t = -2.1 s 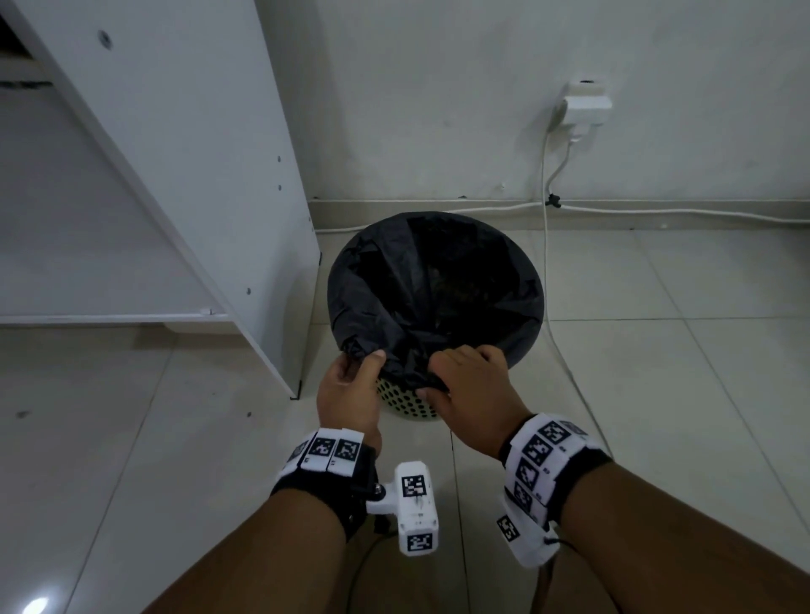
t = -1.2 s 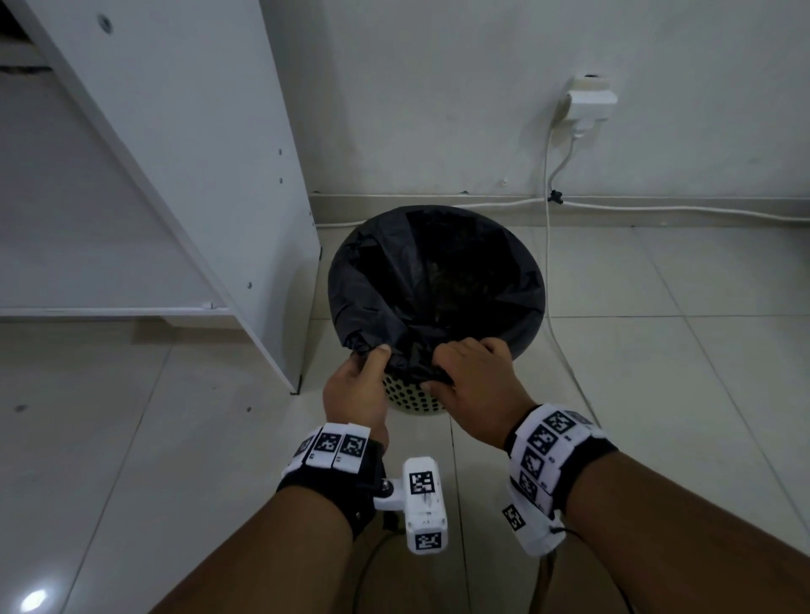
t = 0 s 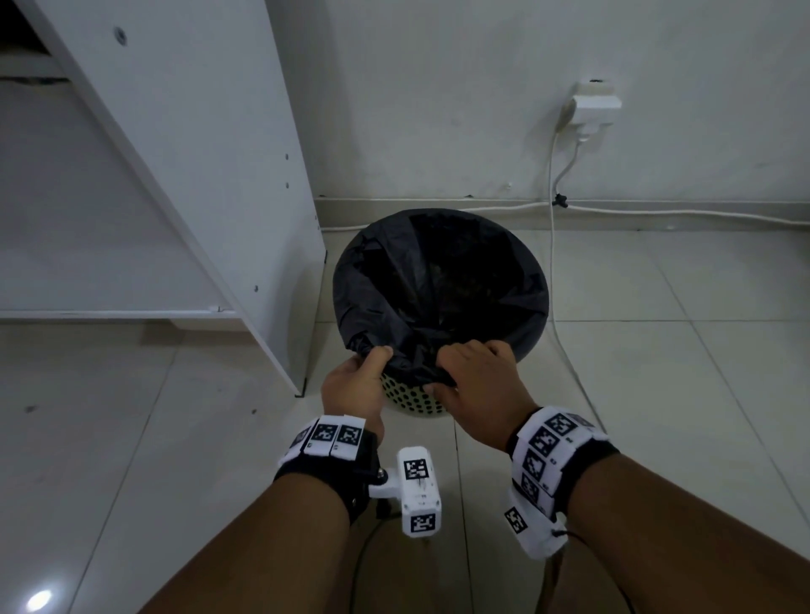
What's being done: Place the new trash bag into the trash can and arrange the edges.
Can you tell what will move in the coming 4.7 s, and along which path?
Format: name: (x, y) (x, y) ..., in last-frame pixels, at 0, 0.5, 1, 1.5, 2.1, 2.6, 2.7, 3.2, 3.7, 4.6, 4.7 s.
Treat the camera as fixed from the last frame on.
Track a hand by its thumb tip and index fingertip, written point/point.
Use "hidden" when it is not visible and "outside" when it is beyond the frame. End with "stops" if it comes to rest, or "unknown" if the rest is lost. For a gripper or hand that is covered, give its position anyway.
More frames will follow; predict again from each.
perforated plastic trash can: (421, 385) (422, 384) (421, 384) (421, 383) (423, 385) (435, 388) (434, 390) (428, 386) (429, 385) (440, 389) (443, 390)
left hand: (388, 349)/(387, 370) (388, 345)/(376, 351) (384, 343)/(384, 349) (383, 342)/(376, 339) (385, 336)/(381, 331) (395, 341)/(397, 353) (390, 341)/(391, 350) (403, 347)/(400, 354) (392, 344)/(389, 343) (406, 346)/(405, 346) (424, 356)/(421, 357)
right hand: (431, 385)/(448, 380) (430, 386)/(447, 379) (429, 383)/(445, 377) (428, 382)/(444, 377) (429, 379)/(443, 375) (508, 339)/(542, 349) (506, 337)/(506, 370) (474, 353)/(470, 353) (490, 349)/(487, 350) (483, 353)/(483, 353) (471, 359)/(473, 358)

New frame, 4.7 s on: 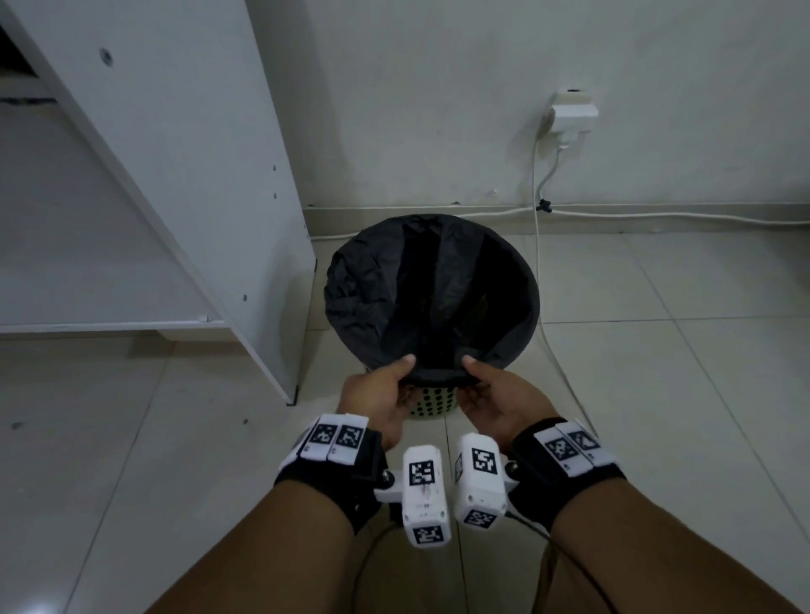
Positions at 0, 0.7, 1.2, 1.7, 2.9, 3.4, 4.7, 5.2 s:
black trash bag: (432, 299) (435, 299) (430, 300) (420, 294) (424, 297) (426, 300) (430, 329) (440, 370)
perforated plastic trash can: (432, 392) (432, 394) (427, 394) (417, 391) (419, 392) (421, 397) (430, 376) (440, 407)
left hand: (413, 360)/(409, 361) (398, 352)/(398, 354) (382, 351)/(382, 349) (390, 352)/(389, 353) (368, 338)/(365, 336) (374, 349)/(372, 341) (396, 412)/(388, 404) (334, 334)/(346, 319)
right hand: (459, 361)/(460, 360) (472, 356)/(473, 364) (492, 348)/(487, 357) (447, 365)/(450, 363) (475, 358)/(475, 358) (496, 342)/(489, 353) (514, 376)/(511, 366) (534, 345)/(532, 336)

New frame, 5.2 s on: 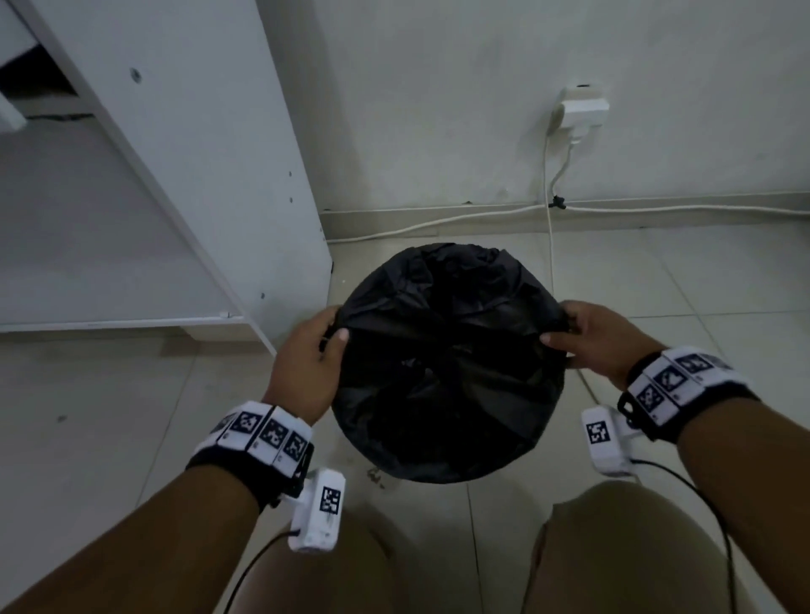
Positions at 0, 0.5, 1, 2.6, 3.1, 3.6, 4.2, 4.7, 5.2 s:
black trash bag: (448, 362) (442, 355) (438, 360) (397, 354) (415, 369) (406, 379) (403, 379) (400, 376) (412, 364)
perforated plastic trash can: (448, 399) (437, 390) (420, 390) (395, 387) (407, 406) (405, 407) (398, 399) (396, 395) (406, 394)
left hand: (344, 327)/(356, 314) (338, 342)/(345, 323) (324, 347)/(336, 324) (295, 323)/(312, 306) (407, 335)/(396, 341) (465, 418)/(444, 371) (443, 388)/(414, 330) (431, 377)/(417, 327) (418, 333)/(413, 340)
right hand: (543, 338)/(540, 328) (440, 302)/(423, 308) (376, 297)/(374, 316) (404, 316)/(409, 314) (485, 320)/(498, 328) (487, 327)/(501, 334) (480, 320)/(495, 326) (473, 316)/(490, 323) (481, 299)/(498, 308)

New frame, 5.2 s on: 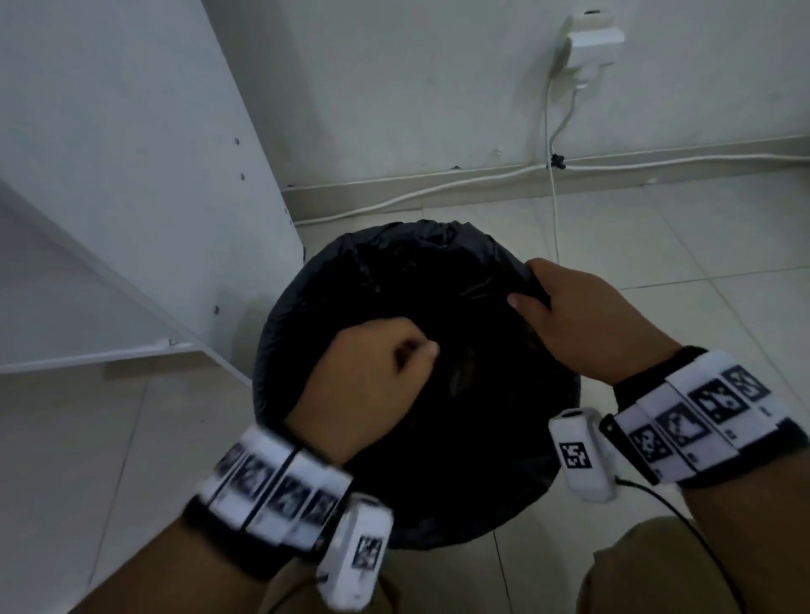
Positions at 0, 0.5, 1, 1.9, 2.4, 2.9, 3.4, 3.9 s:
black trash bag: (424, 384) (424, 377) (445, 389) (449, 381) (445, 372) (415, 343) (399, 323) (385, 324)
perforated plastic trash can: (420, 424) (427, 422) (432, 437) (425, 426) (428, 423) (420, 389) (404, 386) (395, 445)
left hand: (431, 347)/(423, 354) (284, 373)/(288, 327) (278, 387)/(276, 338) (284, 382)/(277, 330) (284, 370)/(281, 322) (283, 333)/(292, 307) (278, 384)/(280, 344) (284, 371)/(277, 348)
right hand: (508, 295)/(528, 304) (497, 283)/(534, 241) (408, 380)/(418, 384) (426, 341)/(436, 347) (366, 333)/(374, 355) (500, 310)/(532, 283) (517, 318)/(509, 313) (516, 320)/(504, 349)

